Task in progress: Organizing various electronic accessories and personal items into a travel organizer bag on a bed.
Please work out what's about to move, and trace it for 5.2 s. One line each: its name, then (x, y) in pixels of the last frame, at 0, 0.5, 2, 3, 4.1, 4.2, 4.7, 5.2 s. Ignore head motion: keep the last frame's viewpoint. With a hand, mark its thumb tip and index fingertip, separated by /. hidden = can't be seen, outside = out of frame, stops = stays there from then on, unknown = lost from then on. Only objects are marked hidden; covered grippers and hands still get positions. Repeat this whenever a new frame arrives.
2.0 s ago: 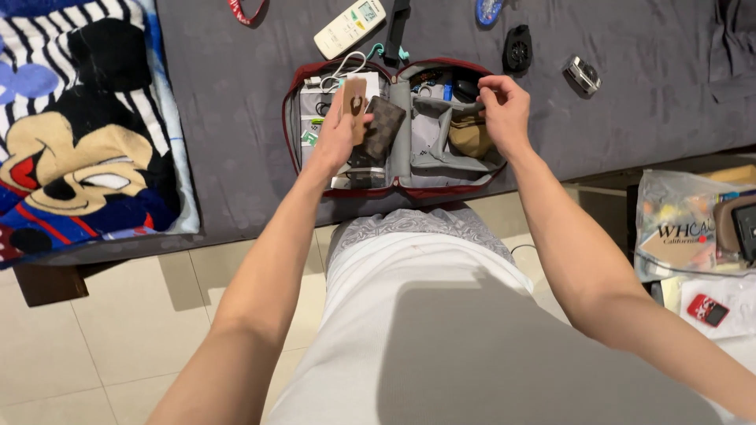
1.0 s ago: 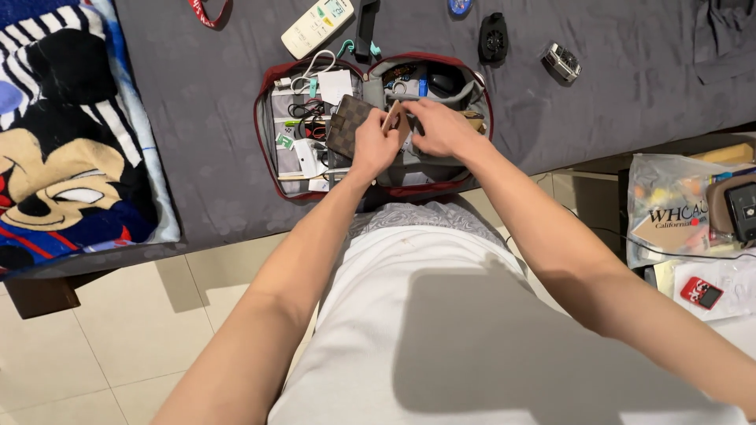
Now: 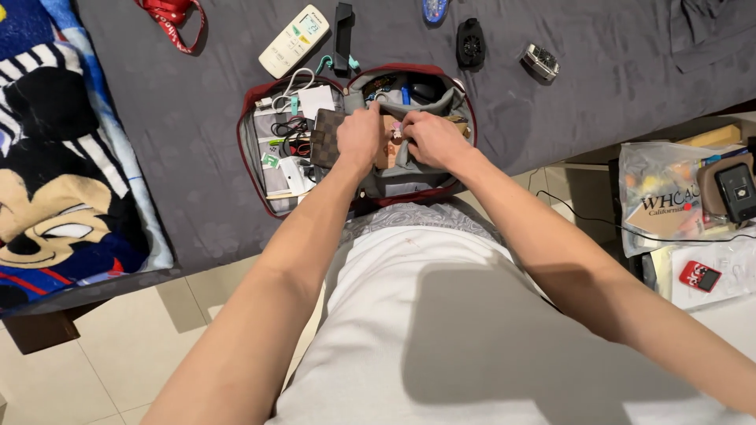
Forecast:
left hand: (387, 134)/(374, 117) (387, 127)/(376, 114) (392, 123)/(395, 116) (383, 145)/(386, 138) (385, 142)/(400, 135) (387, 143)/(396, 134) (382, 149)/(397, 126) (387, 146)/(392, 140)
right hand: (411, 146)/(411, 142) (409, 144)/(408, 140) (410, 150)/(410, 143) (414, 150)/(412, 148) (414, 149)/(413, 147) (413, 151)/(411, 147) (413, 150)/(412, 147) (420, 96)/(412, 84)

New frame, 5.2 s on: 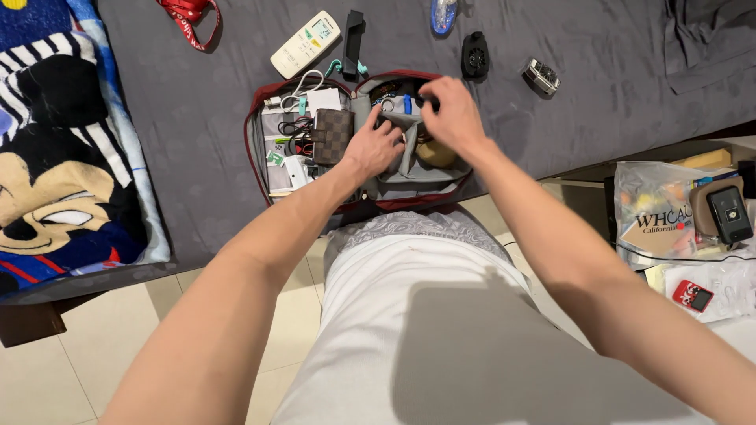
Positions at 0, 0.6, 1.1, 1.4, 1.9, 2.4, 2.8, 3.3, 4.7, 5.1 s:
brown checkered wallet: (332, 136) (332, 136) (332, 136) (332, 136) (332, 136) (332, 136) (337, 135) (335, 123) (395, 142) (397, 143)
blue pen: (408, 104) (399, 103) (433, 70) (438, 134) (417, 179) (406, 190) stops
left hand: (392, 152)/(397, 147) (394, 167)/(402, 158) (394, 161)/(401, 155) (398, 158)/(399, 158) (390, 192)/(389, 176) (389, 173)/(391, 162) (355, 152)/(313, 115) (318, 119)/(347, 112) (393, 146)/(379, 114) (392, 144)/(383, 118)
right hand: (427, 105)/(419, 94) (403, 116)/(413, 114) (439, 70)/(437, 65) (437, 126)/(436, 120) (422, 184)/(412, 174) (417, 189)/(421, 189) (406, 174)/(414, 176) (367, 146)/(375, 118) (425, 150)/(422, 134) (418, 168)/(422, 145)

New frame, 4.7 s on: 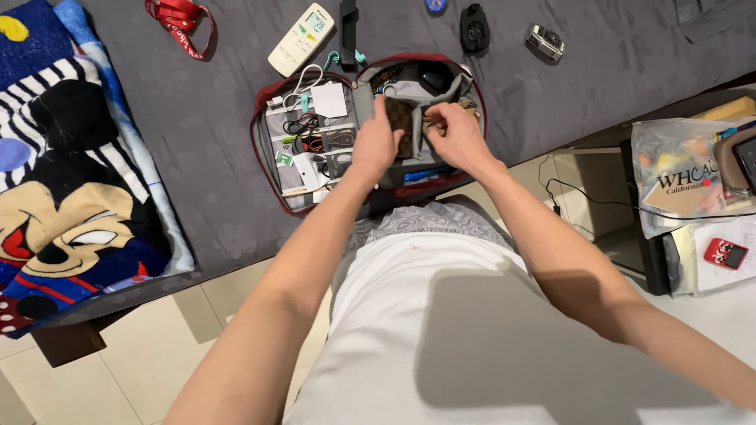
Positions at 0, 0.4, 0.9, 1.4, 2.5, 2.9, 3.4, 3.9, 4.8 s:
brown checkered wallet: (400, 126) (403, 128) (403, 129) (404, 129) (404, 150) stops
purple card with white back: (330, 99) (330, 99) (330, 99) (330, 99) (330, 99) (330, 99) (330, 99) (329, 126) (394, 124)
left hand: (400, 131)/(382, 100) (398, 130)/(386, 104) (396, 149)/(384, 105) (396, 150)/(383, 129) (383, 108)/(386, 85) (398, 110)/(394, 106) (313, 96)/(297, 74) (320, 109)/(314, 84) (388, 138)/(398, 140)
right hand: (432, 131)/(428, 115) (427, 151)/(429, 127) (427, 125)/(437, 131) (426, 125)/(440, 129) (420, 113)/(426, 117) (424, 120)/(432, 102) (413, 117)/(424, 118) (417, 116)/(421, 110) (421, 115)/(420, 109)

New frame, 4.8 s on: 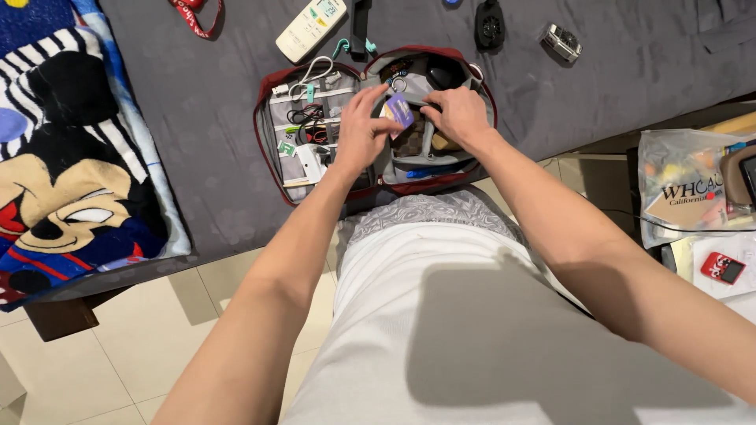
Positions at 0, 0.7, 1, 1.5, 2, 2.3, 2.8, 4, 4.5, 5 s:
purple card with white back: (399, 112) (417, 126) stops
white cable with teal tie: (307, 80) (307, 80) (307, 80) (307, 80) (307, 80) (316, 72) (307, 85) (306, 109) (273, 91) (280, 81)
left hand: (392, 127)/(402, 130) (416, 134)/(426, 123) (423, 156)/(415, 128) (402, 141)/(406, 103) (294, 81)/(296, 58) (306, 96)/(314, 71) (300, 90)/(306, 87) (330, 124)/(318, 108) (269, 86)/(280, 97) (270, 71)/(284, 75)
right hand: (428, 106)/(426, 99) (428, 111)/(429, 104) (429, 110)/(428, 105) (427, 113)/(427, 105) (425, 113)/(426, 106) (425, 113)/(427, 108) (428, 114)/(429, 109) (340, 92)/(338, 81) (310, 96)/(320, 88) (311, 85)/(325, 83)

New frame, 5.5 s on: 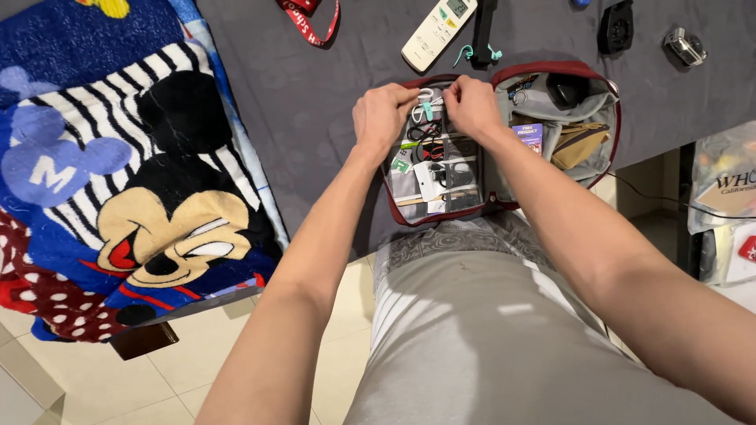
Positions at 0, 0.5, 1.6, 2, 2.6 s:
white cable with teal tie: (426, 104) (435, 103) (446, 107) (442, 100) (444, 97)
left hand: (415, 100)/(418, 93) (423, 104)/(434, 101) (436, 101)/(450, 80) (427, 102)/(431, 107) (424, 100)/(440, 85)

